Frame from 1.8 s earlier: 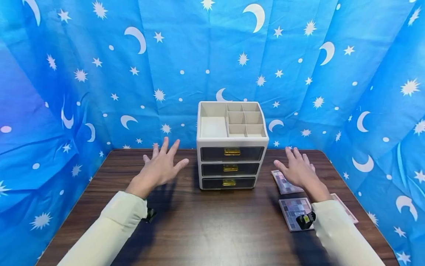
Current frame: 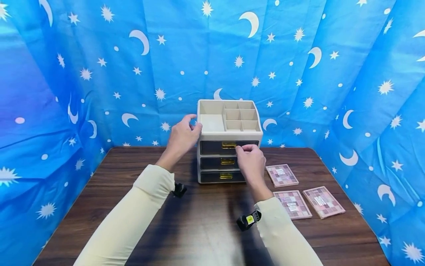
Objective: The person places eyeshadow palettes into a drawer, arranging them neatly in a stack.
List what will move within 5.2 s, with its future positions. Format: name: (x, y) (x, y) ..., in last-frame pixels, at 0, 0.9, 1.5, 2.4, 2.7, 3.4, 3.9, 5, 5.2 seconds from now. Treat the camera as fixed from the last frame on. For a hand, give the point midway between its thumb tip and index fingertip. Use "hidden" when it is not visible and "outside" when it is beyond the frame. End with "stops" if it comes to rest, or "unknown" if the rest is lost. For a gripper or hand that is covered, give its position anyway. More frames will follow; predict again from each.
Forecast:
clear drawer with gold handle: (229, 147) (229, 147) (229, 148) (231, 153) (232, 156) (233, 161) stops
right hand: (230, 147) (225, 145) (225, 147) (228, 157) (230, 162) (233, 173) (233, 176) (273, 183) (274, 190)

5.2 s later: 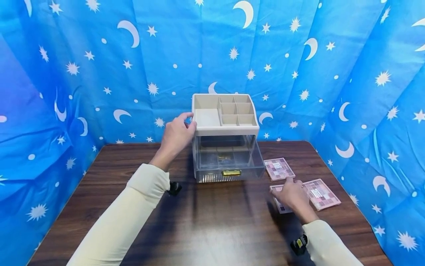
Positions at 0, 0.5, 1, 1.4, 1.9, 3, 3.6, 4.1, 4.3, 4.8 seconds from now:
pink eyeshadow palette: (288, 198) (286, 198) (286, 198) (286, 197) (284, 166) (238, 157) (232, 156) stops
right hand: (271, 185) (272, 196) (271, 194) (272, 192) (271, 165) (226, 158) (230, 146) (260, 131) (264, 139) (266, 158)

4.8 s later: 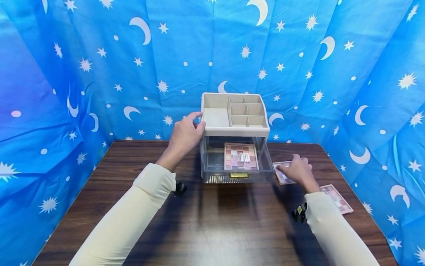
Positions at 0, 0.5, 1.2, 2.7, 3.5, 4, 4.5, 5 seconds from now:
pink eyeshadow palette: (288, 173) (287, 172) (287, 172) (283, 139) (247, 155) (243, 158) stops
right hand: (276, 160) (271, 171) (273, 172) (270, 140) (238, 161) (241, 154) (262, 143) (287, 157)

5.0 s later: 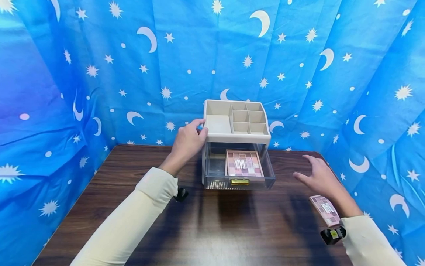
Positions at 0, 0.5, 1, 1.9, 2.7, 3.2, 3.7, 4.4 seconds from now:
pink eyeshadow palette: (329, 210) (329, 210) (330, 208) (329, 208) (318, 187) (297, 165) (261, 161) (246, 165)
right hand: (287, 164) (302, 186) (309, 200) (312, 204) (303, 184) (284, 165) (250, 163) (240, 157)

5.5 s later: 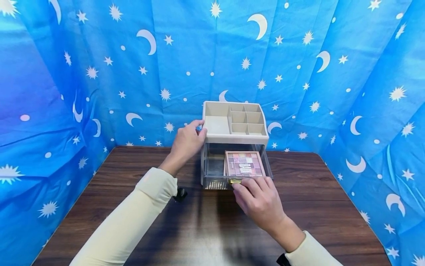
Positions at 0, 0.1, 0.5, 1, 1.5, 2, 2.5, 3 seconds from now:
clear drawer with gold handle: (237, 167) (237, 167) (237, 167) (237, 167) (237, 164) (236, 158) (235, 153) (234, 150)
right hand: (226, 184) (227, 184) (228, 182) (227, 181) (227, 175) (226, 165) (225, 154) (224, 146)

